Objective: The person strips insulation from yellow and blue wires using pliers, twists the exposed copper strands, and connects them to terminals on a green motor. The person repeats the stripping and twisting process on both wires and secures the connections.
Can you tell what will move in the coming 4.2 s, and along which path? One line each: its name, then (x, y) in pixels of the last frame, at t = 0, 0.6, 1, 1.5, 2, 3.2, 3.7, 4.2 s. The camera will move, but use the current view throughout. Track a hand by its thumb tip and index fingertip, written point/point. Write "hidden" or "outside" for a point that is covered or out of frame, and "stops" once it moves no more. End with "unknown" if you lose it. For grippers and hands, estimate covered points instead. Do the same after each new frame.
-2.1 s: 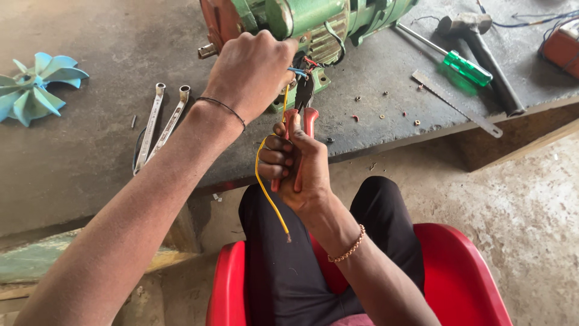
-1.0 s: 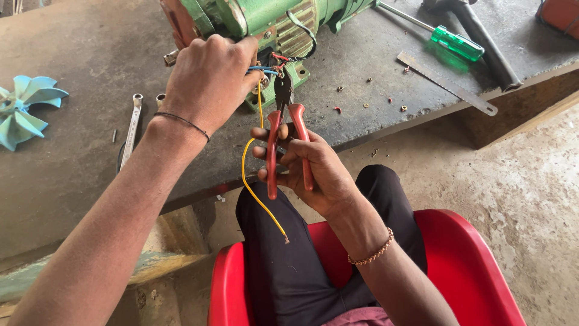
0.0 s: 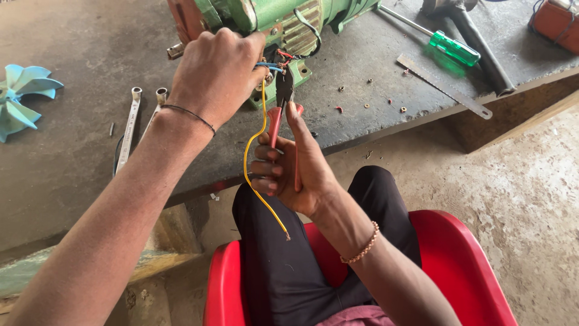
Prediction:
red-handled pliers: (285, 112) (292, 117) (323, 134) (333, 199) (345, 223) (338, 234) (321, 267) (353, 305)
blue wire: (265, 65) (266, 65) (258, 84) (293, 182) (306, 207) (310, 257) (362, 288) (383, 273)
left hand: (270, 70)/(258, 42) (269, 72)/(257, 47) (269, 85)/(255, 74) (308, 169)/(306, 156) (313, 202)/(311, 188) (276, 213)/(332, 208) (333, 263)/(342, 273) (360, 291)/(372, 302)
right hand: (298, 102)/(269, 142) (290, 154)/(284, 135) (336, 181)/(309, 140) (352, 252)/(322, 206) (363, 280)/(332, 234) (347, 264)/(329, 270) (351, 305)/(328, 284) outside/(359, 303)

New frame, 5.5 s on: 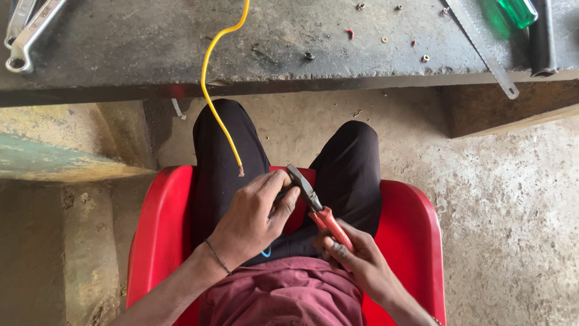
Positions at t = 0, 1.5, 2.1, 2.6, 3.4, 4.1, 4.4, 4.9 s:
red-handled pliers: (321, 213) (327, 214) (318, 215) (313, 218) (427, 169) (359, 194) (370, 206) (365, 208)
blue wire: (266, 253) hidden (248, 181) (272, 208) (274, 220) (264, 258) (249, 254) (237, 256)
left hand: (304, 196)/(289, 191) (291, 190)/(291, 183) (295, 198)/(289, 192) (291, 195)/(273, 203) (275, 176)/(279, 183) (293, 197)/(295, 196) (284, 196)/(286, 194) (281, 204)/(282, 206)
right hand: (327, 240)/(315, 226) (320, 248)/(314, 216) (324, 251)/(312, 228) (315, 258)/(307, 234) (405, 204)/(410, 174) (355, 219)/(351, 196) (360, 219)/(366, 201) (360, 218)/(366, 201)

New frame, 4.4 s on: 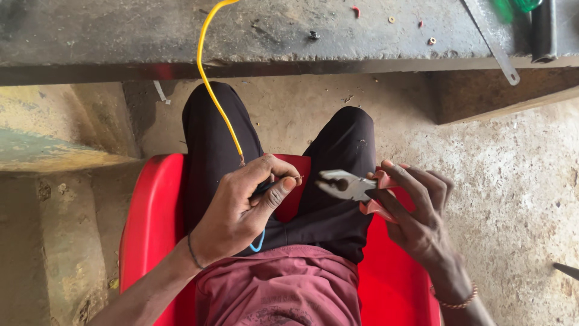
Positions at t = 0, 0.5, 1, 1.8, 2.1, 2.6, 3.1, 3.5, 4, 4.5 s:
red-handled pliers: (375, 193) (370, 195) (368, 199) (356, 206) (348, 217) (358, 203) (359, 201) (359, 229) (350, 204) (344, 216)
blue wire: (258, 245) (245, 247) (247, 249) (297, 187) (301, 184) (257, 250) (253, 248) (272, 175) (275, 181) (280, 194)
left hand: (292, 184)/(294, 182) (289, 193)/(290, 194) (293, 200)/(291, 198) (294, 194)/(290, 183) (294, 189)/(287, 180) (290, 188)/(291, 190) (289, 188)/(289, 188) (258, 181)/(269, 178) (270, 176)/(264, 174) (270, 189)/(270, 186)
right hand: (364, 206)/(371, 188) (364, 205)/(372, 188) (363, 216)/(373, 196) (368, 222)/(355, 204) (365, 242)/(346, 219) (353, 222)/(364, 195) (358, 220)/(365, 199) (384, 274)/(358, 247) (357, 216)/(358, 198) (359, 243)/(348, 225)

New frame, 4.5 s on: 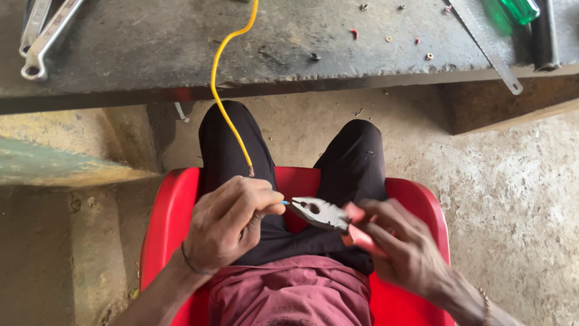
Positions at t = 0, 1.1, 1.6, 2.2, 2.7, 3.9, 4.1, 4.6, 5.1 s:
red-handled pliers: (352, 225) (353, 261) (395, 193) (381, 199) (360, 207) (361, 217) (360, 251) (367, 208) (367, 248)
blue wire: (285, 203) (286, 221) (251, 204) (283, 183) (287, 192) (292, 199) (286, 208) (280, 196) (265, 191)
left hand: (276, 198)/(276, 195) (264, 218)/(267, 216) (267, 187)/(258, 186) (276, 179)/(270, 182) (282, 189)/(276, 191) (286, 197)/(282, 193) (264, 202)/(268, 203) (274, 192)/(269, 188) (258, 195)/(258, 190)
right hand: (367, 253)/(356, 235) (392, 296)/(366, 292) (404, 206)/(387, 194) (391, 223)/(385, 194) (373, 211)/(364, 203) (375, 244)/(364, 223) (397, 292)/(361, 267) (373, 219)/(371, 202) (404, 290)/(370, 279)

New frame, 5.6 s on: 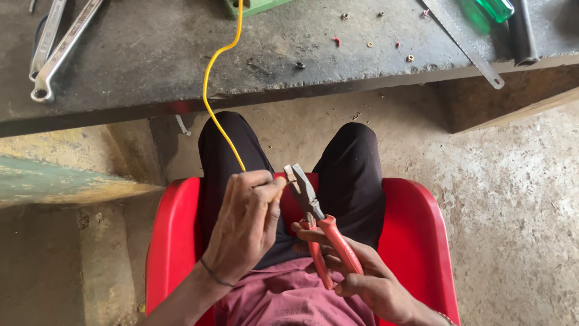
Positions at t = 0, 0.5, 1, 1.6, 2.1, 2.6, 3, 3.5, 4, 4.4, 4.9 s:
red-handled pliers: (318, 223) (318, 220) (317, 224) (311, 224) (324, 226) (313, 219) (319, 220) (309, 223) (314, 215) (337, 199) (322, 203)
blue wire: (288, 182) (285, 204) (282, 226) (283, 193) (278, 213) (273, 233) (269, 248) (277, 203) (282, 193) (300, 185) (267, 174)
left hand: (279, 195)/(280, 182) (289, 198)/(289, 188) (288, 199)/(286, 195) (285, 200)/(279, 200) (294, 201)/(289, 198) (293, 206)/(283, 197) (310, 225)/(297, 208) (294, 210)/(280, 210) (303, 203)/(274, 205) (290, 211)/(289, 209) (291, 203)/(295, 199)
right hand: (350, 295)/(307, 231) (337, 289)/(305, 229) (336, 265)/(315, 228) (331, 271)/(301, 238) (331, 268)/(313, 228) (327, 242)/(309, 219) (336, 246)/(314, 221) (330, 271)/(304, 229) (330, 272)/(307, 219) (346, 257)/(324, 202) (326, 249)/(312, 207)

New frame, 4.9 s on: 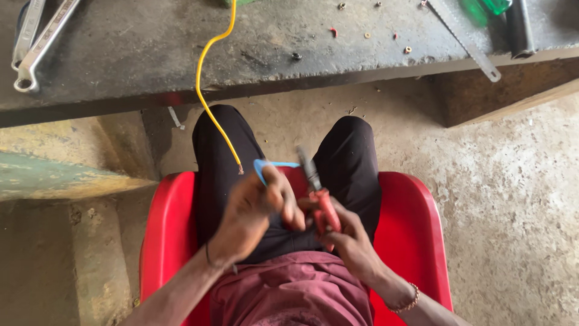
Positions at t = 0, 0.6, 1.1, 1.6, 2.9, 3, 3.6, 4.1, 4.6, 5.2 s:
red-handled pliers: (318, 196) (311, 214) (280, 227) (271, 244) (302, 205) (306, 201) (319, 206) (314, 214) (314, 214) (309, 207)
blue wire: (262, 167) (239, 179) (217, 177) (212, 205) (250, 183) (256, 181) (262, 194) (258, 190) (252, 194) (258, 187)
left hand: (287, 196)/(291, 191) (253, 178)/(266, 152) (240, 167)/(242, 153) (201, 191)/(187, 165) (281, 190)/(278, 180) (292, 193)/(281, 179) (289, 193)/(289, 180) (277, 187)/(272, 215) (294, 214)/(274, 197) (294, 190)/(266, 199)
right hand: (322, 241)/(308, 199) (316, 252)/(296, 218) (295, 276)/(269, 239) (283, 265)/(272, 243) (314, 249)/(296, 210) (312, 248)/(295, 210) (330, 248)/(310, 212) (327, 230)/(314, 212) (335, 252)/(305, 222) (308, 263)/(298, 211)

